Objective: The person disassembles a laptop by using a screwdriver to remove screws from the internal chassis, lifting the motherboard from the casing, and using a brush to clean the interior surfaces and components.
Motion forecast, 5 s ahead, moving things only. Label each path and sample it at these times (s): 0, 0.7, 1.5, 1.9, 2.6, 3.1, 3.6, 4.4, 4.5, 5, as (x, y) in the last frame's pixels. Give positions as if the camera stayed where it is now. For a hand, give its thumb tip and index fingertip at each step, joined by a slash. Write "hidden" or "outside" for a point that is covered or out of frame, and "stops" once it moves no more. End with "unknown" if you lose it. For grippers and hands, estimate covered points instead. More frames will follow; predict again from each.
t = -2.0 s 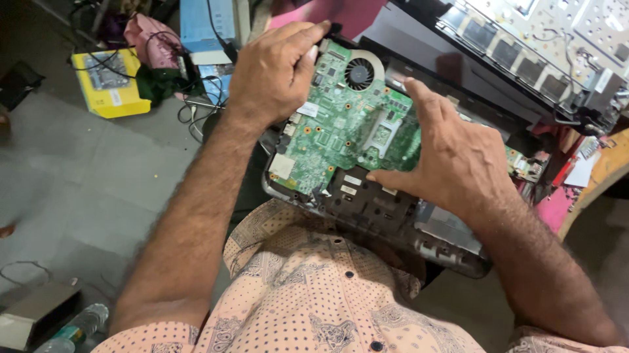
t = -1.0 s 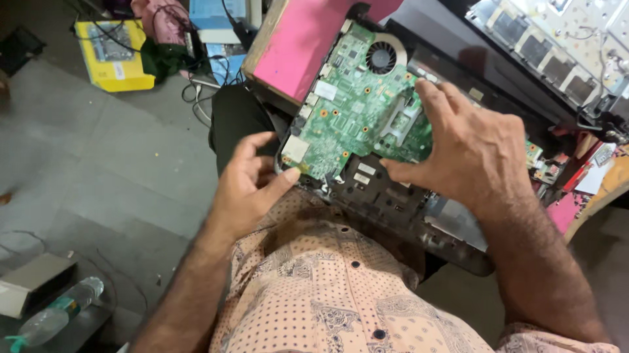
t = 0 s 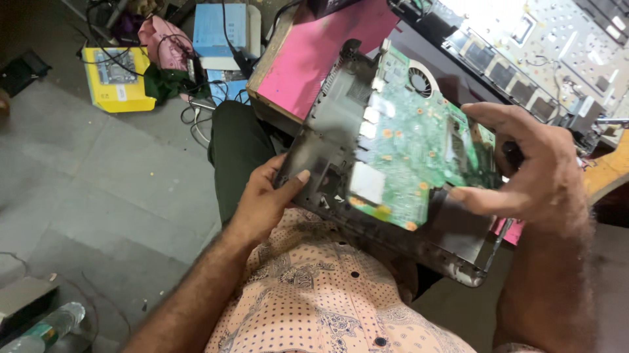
green laptop motherboard with fan: (418, 145) (608, 86) outside outside outside (531, 45) outside (502, 29) (480, 30) (410, 104)
grey laptop bottom casing: (378, 172) (387, 164) (324, 161) (325, 154) (352, 155) (357, 156) (373, 153) (381, 154) (384, 157) (409, 181)
left hand: (307, 177)/(312, 158) (291, 180)/(300, 160) (211, 202)/(212, 174) (213, 193)/(212, 165) (240, 184)/(240, 161) (254, 179)/(260, 162) (268, 170)/(275, 151) (280, 158)/(278, 133) (281, 159)/(276, 130) (292, 159)/(261, 118)
right hand: (450, 185)/(473, 106) (583, 122)/(558, 54) outside outside (622, 119)/(604, 50) (517, 126)/(514, 37) (557, 108)/(520, 32) (547, 118)/(504, 57) (537, 112)/(488, 86) (473, 111)/(427, 118)

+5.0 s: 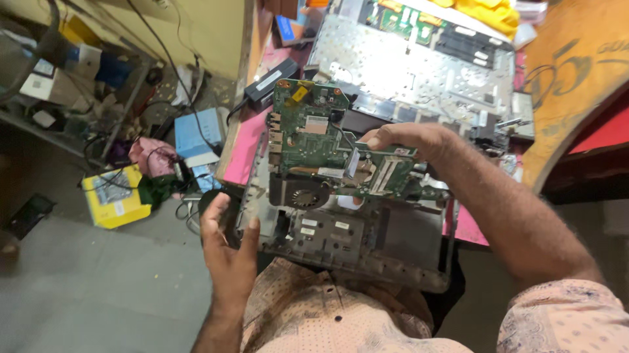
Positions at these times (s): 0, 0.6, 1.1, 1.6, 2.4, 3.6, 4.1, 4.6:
green laptop motherboard with fan: (334, 152) (332, 167) (315, 178) (303, 187) (299, 184) (311, 176) stops
black-handled screwdriver: hidden hidden (515, 164) (495, 213) hidden hidden hidden hidden
left hand: (255, 219)/(222, 195) (310, 193)/(293, 161) (297, 203)/(281, 176) (284, 205)/(272, 185) (277, 203)/(265, 185) (283, 199)/(270, 181) (279, 196)/(265, 171) (269, 201)/(258, 174)
right hand: (377, 144)/(353, 158) (364, 120)/(350, 145) (483, 154)/(491, 148) (471, 195)/(476, 197) (456, 194)/(458, 183) (429, 181)/(431, 162) (431, 182)/(428, 176) (432, 176)/(430, 172)

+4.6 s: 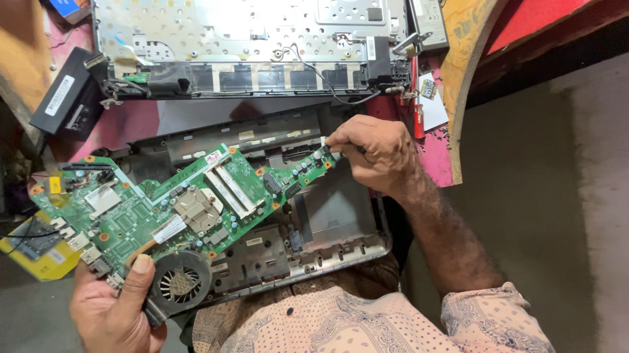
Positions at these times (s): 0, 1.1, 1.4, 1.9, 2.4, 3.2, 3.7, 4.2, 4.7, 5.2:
green laptop motherboard with fan: (175, 211) (14, 315) outside outside outside (7, 279) (226, 57) (223, 45) stops
grey laptop bottom casing: (246, 206) (246, 206) (275, 193) (283, 191) (269, 205) (271, 195) (272, 194) (264, 193) stops
black-handled screwdriver: hidden hidden (402, 232) (408, 231) (402, 247) (398, 242) (395, 237) (385, 236) stops
left hand: (143, 261)/(118, 231) outside outside outside outside outside (172, 91)/(159, 63) (178, 79)/(160, 74) (146, 186)/(102, 160) (126, 287)/(99, 271)
right hand: (341, 141)/(334, 138) (341, 229)/(351, 200) (323, 265)/(316, 239) (334, 249)/(322, 242) (323, 264)/(321, 266) (322, 270)/(318, 254) (317, 271)/(312, 257) (320, 273)/(312, 264) (314, 275)/(310, 260) (310, 283)/(306, 262)

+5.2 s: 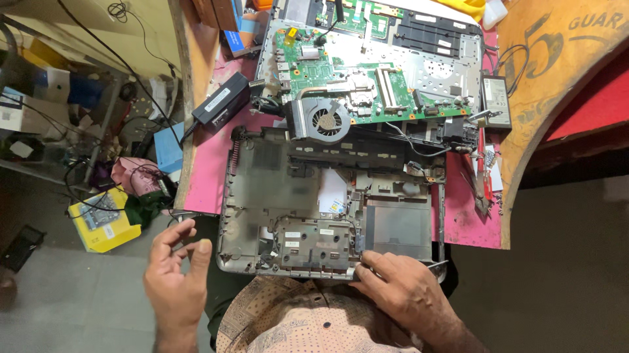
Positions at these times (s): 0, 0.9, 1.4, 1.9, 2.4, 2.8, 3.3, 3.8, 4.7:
grey laptop bottom casing: (332, 204) (324, 194) (321, 193) (326, 200) (322, 201) (315, 197) (290, 210) (250, 238) (300, 214)
black-handled screwdriver: (429, 267) (456, 249) (476, 217) (459, 211) (460, 200) stops
orange-handled paintbrush: hidden hidden hidden hidden hidden hidden hidden (373, 177) (384, 231)
left hand: (206, 243)/(188, 224) (192, 266)/(200, 231) (198, 261)/(206, 228) (198, 265)/(204, 229) (189, 258)/(199, 223) (190, 236)/(203, 219) (167, 247)/(177, 251) (104, 281)/(121, 273) (180, 259)/(186, 246)
right hand: (356, 289)/(359, 267) (474, 256)/(497, 261) (482, 222)/(504, 227) (454, 207)/(460, 206) (450, 209)/(466, 202) (449, 218)/(464, 204) (462, 218)/(475, 196) (383, 199)/(388, 186) (386, 253)/(385, 251)

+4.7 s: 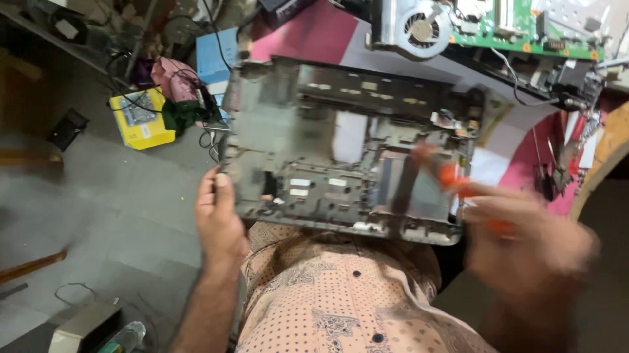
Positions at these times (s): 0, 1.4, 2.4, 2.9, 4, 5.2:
orange-handled paintbrush: (457, 184) (291, 83) (288, 140) (326, 151) (359, 166) (439, 212)
left hand: (220, 176)/(227, 164) (175, 178)/(235, 144) (222, 159)/(236, 153) (227, 158)/(226, 141) (301, 131)/(302, 107) (298, 140)/(299, 102)
right hand: (447, 211)/(449, 208) (316, 102)/(308, 106) (322, 128)/(331, 137) (376, 137)/(365, 140) (393, 208)/(386, 190) (489, 254)/(491, 234)

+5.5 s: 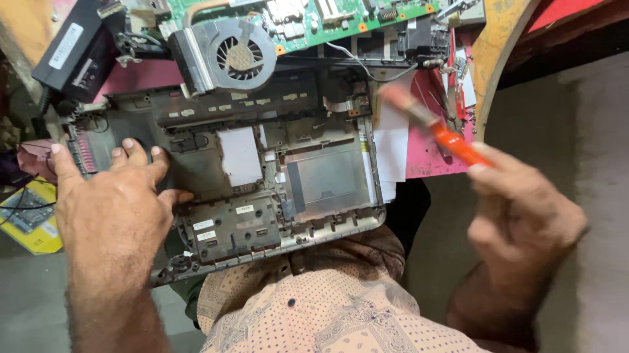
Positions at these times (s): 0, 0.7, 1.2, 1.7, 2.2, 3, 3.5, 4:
orange-handled paintbrush: (447, 137) (466, 138) (437, 151) (382, 155) (391, 155) (463, 193) (461, 197) (455, 145)
right hand: (496, 160)/(489, 156) (488, 164)/(485, 161) (451, 195)/(448, 183) (409, 189)/(410, 191) (407, 183)/(409, 186) (507, 207)/(515, 214) (496, 208)/(514, 211) (490, 172)/(506, 179)

